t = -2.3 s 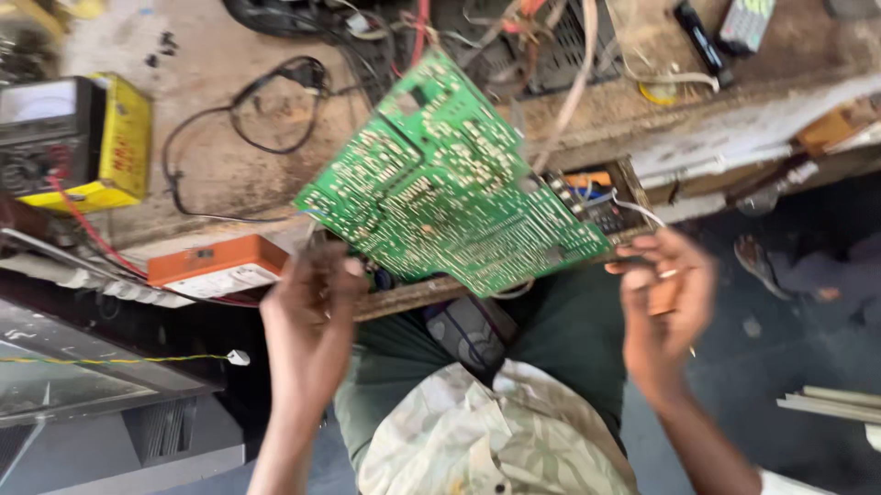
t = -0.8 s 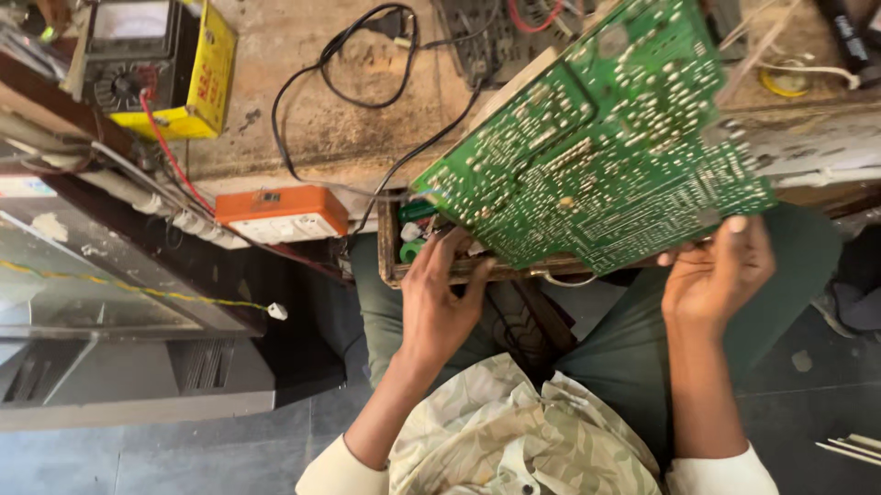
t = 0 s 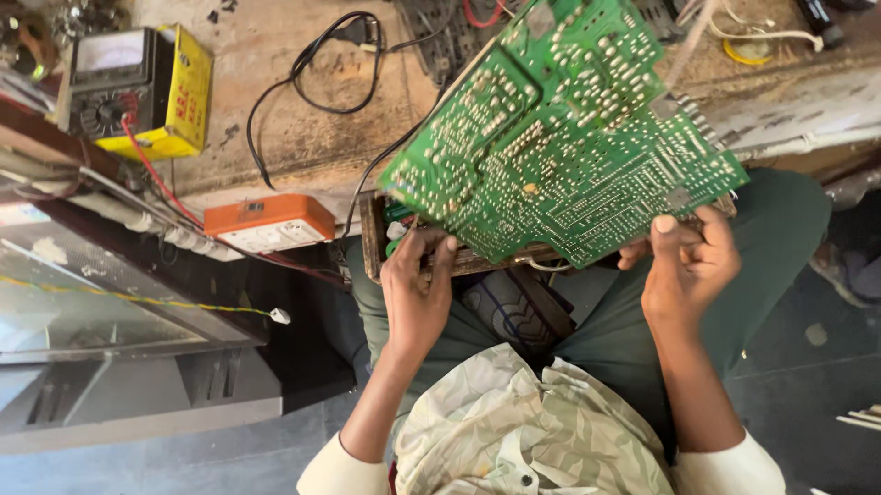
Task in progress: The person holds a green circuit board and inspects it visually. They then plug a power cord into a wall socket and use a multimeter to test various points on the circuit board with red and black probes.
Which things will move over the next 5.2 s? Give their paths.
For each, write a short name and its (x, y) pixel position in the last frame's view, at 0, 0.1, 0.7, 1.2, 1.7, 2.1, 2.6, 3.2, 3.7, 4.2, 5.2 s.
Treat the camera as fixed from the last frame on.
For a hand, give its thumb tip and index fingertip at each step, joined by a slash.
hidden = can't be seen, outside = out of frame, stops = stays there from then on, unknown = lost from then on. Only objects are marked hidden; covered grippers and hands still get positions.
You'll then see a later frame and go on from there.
green circuit board: (562, 138) (559, 138) (556, 129) (538, 118) (510, 125) (511, 131) (507, 138) (507, 135) (510, 131) (517, 127) (520, 122)
left hand: (450, 239)/(446, 238) (441, 226)/(437, 228) (428, 193)/(432, 194) (413, 190)/(428, 187) (503, 263)/(512, 248) (517, 276)/(514, 249) (511, 278)/(509, 256) (510, 276)/(510, 254) (510, 278)/(510, 256) (515, 278)/(511, 260) (518, 276)/(515, 260)
right hand: (662, 218)/(670, 196) (662, 225)/(677, 207) (633, 245)/(651, 217) (638, 230)/(654, 207) (612, 229)/(630, 211) (608, 237)/(627, 217) (604, 240)/(622, 220) (602, 238)/(624, 217) (605, 236)/(625, 217) (614, 234)/(628, 216) (612, 233)/(622, 214)

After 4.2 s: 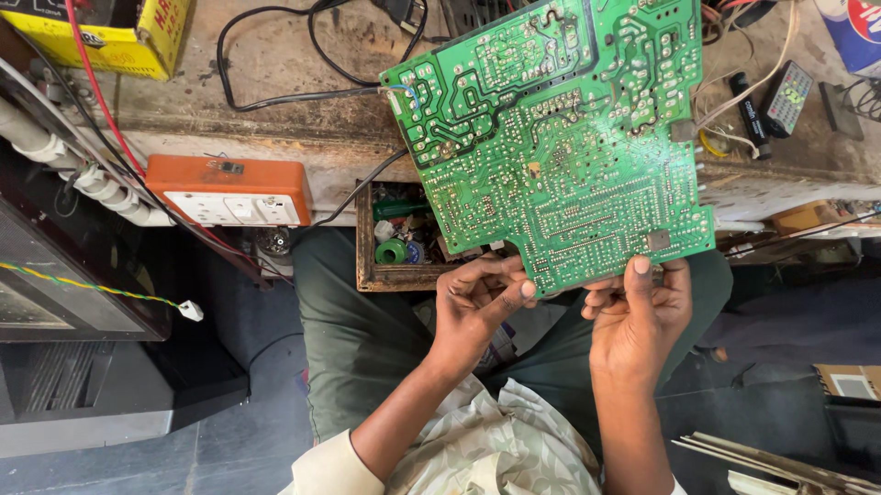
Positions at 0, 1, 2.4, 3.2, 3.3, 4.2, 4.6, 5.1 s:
green circuit board: (562, 140) (567, 136) (564, 129) (565, 125) (564, 124) (611, 159) stops
left hand: (525, 289)/(521, 270) (529, 287)/(525, 271) (526, 283)/(522, 265) (527, 281)/(528, 256) (528, 282)/(529, 256) (508, 287)/(504, 268) (507, 279)/(504, 269) (511, 279)/(508, 270)
right hand: (642, 260)/(643, 246) (642, 258)/(641, 243) (636, 252)/(635, 244) (633, 253)/(634, 240) (634, 253)/(634, 245) (720, 259)/(716, 259) (724, 261)/(722, 256) (718, 259)/(717, 264)

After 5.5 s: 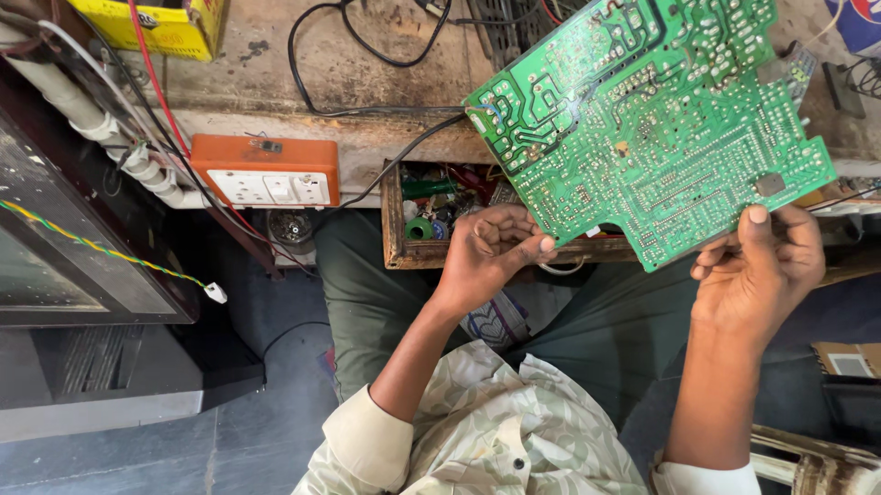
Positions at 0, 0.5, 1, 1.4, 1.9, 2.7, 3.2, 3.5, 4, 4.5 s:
left hand: (548, 241)/(546, 231) (546, 239)/(547, 227) (546, 239)/(546, 227) (542, 239)/(544, 226) (527, 220)/(536, 219) stops
right hand: (755, 215)/(752, 220) (752, 214)/(750, 215) (752, 214)/(750, 219) (751, 216)/(751, 219) (733, 218)/(777, 204) (589, 228)/(743, 213) (592, 226)/(750, 218) (596, 227)/(756, 219) stops

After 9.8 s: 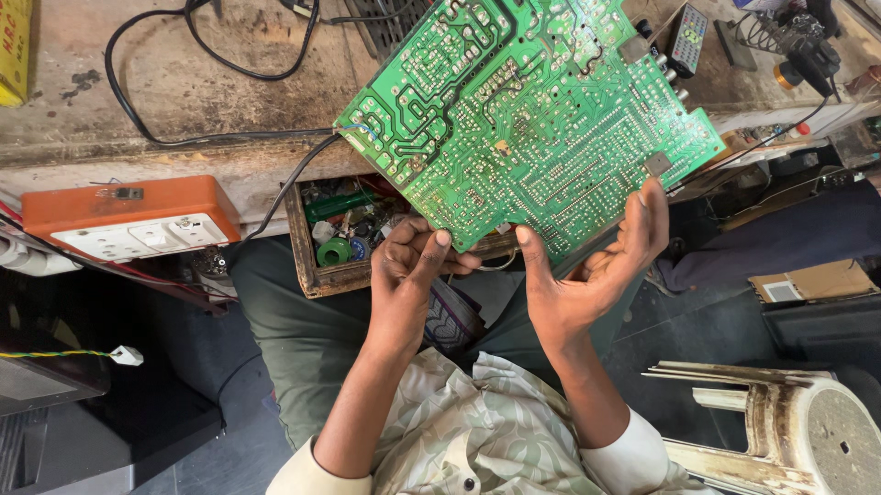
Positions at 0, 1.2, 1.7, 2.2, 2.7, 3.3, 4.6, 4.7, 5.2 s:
green circuit board: (527, 114) (530, 111) (556, 112) (551, 116) (540, 118) (543, 115) stops
left hand: (443, 232)/(452, 228) (443, 227)/(450, 223) (476, 231)/(480, 225) (483, 248)/(488, 245) (482, 257)/(489, 249) stops
right hand: (518, 231)/(639, 197) (583, 239)/(666, 209) (589, 238)/(599, 221) (604, 238)/(615, 211) stops

